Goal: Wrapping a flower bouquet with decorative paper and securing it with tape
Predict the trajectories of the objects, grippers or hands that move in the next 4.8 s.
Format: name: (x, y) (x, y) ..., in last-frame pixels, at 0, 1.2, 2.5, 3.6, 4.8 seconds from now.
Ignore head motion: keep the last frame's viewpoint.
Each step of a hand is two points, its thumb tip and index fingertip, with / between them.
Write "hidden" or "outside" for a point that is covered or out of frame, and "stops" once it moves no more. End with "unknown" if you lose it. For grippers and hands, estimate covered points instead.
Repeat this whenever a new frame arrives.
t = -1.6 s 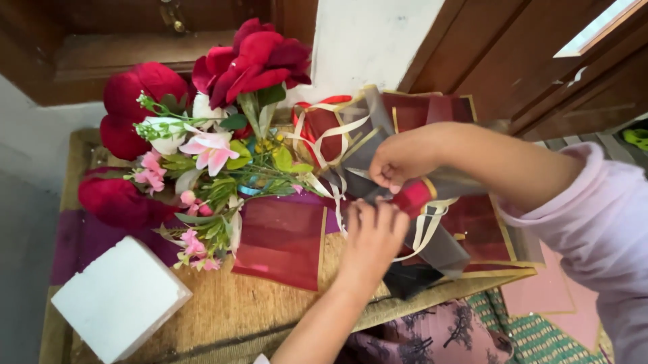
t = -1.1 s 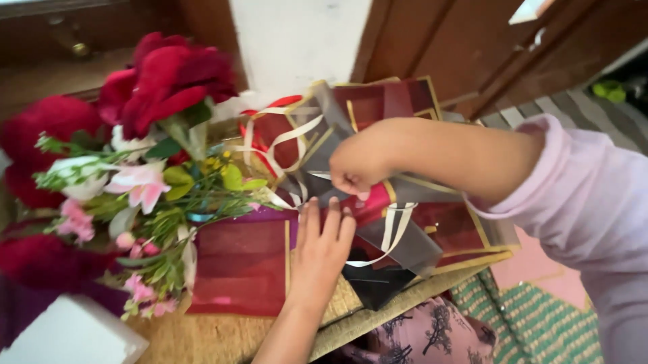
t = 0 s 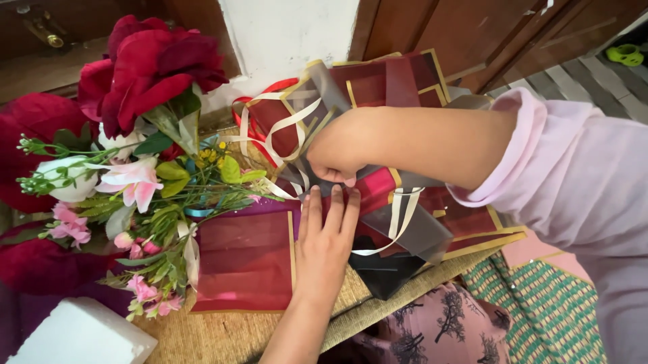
foam block wrapped in red and translucent gray paper: (371, 190) (369, 199) (368, 199) (343, 195) (311, 160)
left hand: (338, 220)/(352, 192) (347, 209)/(351, 196) (346, 215)/(353, 206) (329, 202)/(315, 175) (309, 202)/(305, 169)
right hand: (356, 175)/(351, 179) (352, 170)/(327, 167) (347, 179)/(342, 168) (356, 179)/(315, 157) (357, 188)/(305, 157)

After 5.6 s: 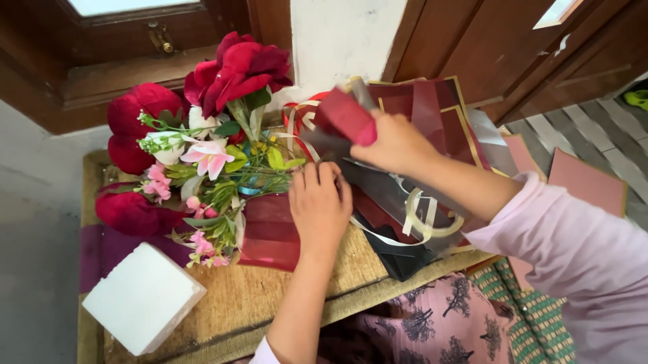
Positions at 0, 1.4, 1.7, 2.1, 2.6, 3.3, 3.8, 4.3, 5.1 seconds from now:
foam block wrapped in red and translucent gray paper: (346, 118) (336, 166) (351, 171) (353, 174) (345, 173) (339, 183) (346, 186) (346, 187) (321, 162)
roll of clear tape: (435, 211) (435, 211) (435, 211) (435, 211) (435, 211) (435, 211) (433, 216) (413, 193) (378, 173)
left hand: (341, 180)/(335, 176) (330, 148)/(327, 149) (333, 153)/(328, 158) (333, 155)/(324, 160) (331, 154)/(323, 156) (335, 186)/(325, 164) (338, 189)/(326, 165) (342, 189)/(333, 163) (344, 171)/(349, 160)
right hand: (346, 155)/(364, 131) (328, 163)/(343, 121) (340, 150)/(351, 156) (341, 138)/(354, 158) (346, 191)/(335, 151) (338, 187)/(329, 160) (401, 197)/(384, 174) (394, 176)/(388, 175) (372, 155)/(364, 149)

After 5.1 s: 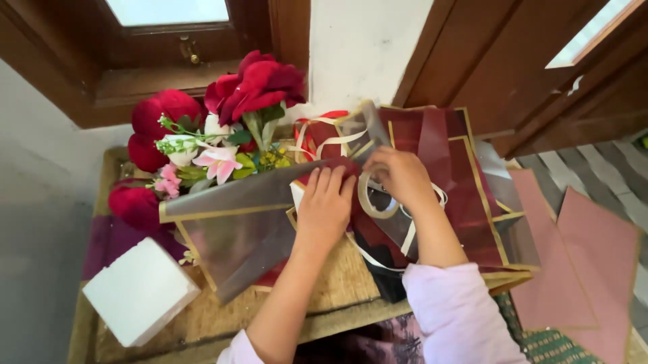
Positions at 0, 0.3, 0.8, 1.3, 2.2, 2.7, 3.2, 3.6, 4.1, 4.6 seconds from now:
foam block wrapped in red and translucent gray paper: (324, 178) (327, 184) (332, 181) (335, 182) (323, 188) (330, 186) (342, 204) stops
roll of clear tape: (379, 194) (379, 194) (373, 188) (375, 175) (356, 179) (331, 168) (308, 159) (316, 169) (331, 169) (333, 166)
left hand: (347, 189)/(353, 179) (353, 199)/(354, 175) (343, 206)/(348, 173) (348, 207)/(354, 177) (361, 212)/(363, 199) (344, 201)/(339, 189) (322, 188)/(321, 184) (314, 192)/(322, 187) (311, 192)/(328, 169) (309, 193)/(326, 170)
right hand: (376, 176)/(368, 170) (374, 171)/(370, 165) (378, 171)/(377, 161) (391, 171)/(392, 166) (374, 173)/(375, 157) (348, 167)/(351, 150) (333, 169)/(332, 154) (332, 169)/(324, 143) (354, 154)/(342, 148) (356, 155)/(349, 147)

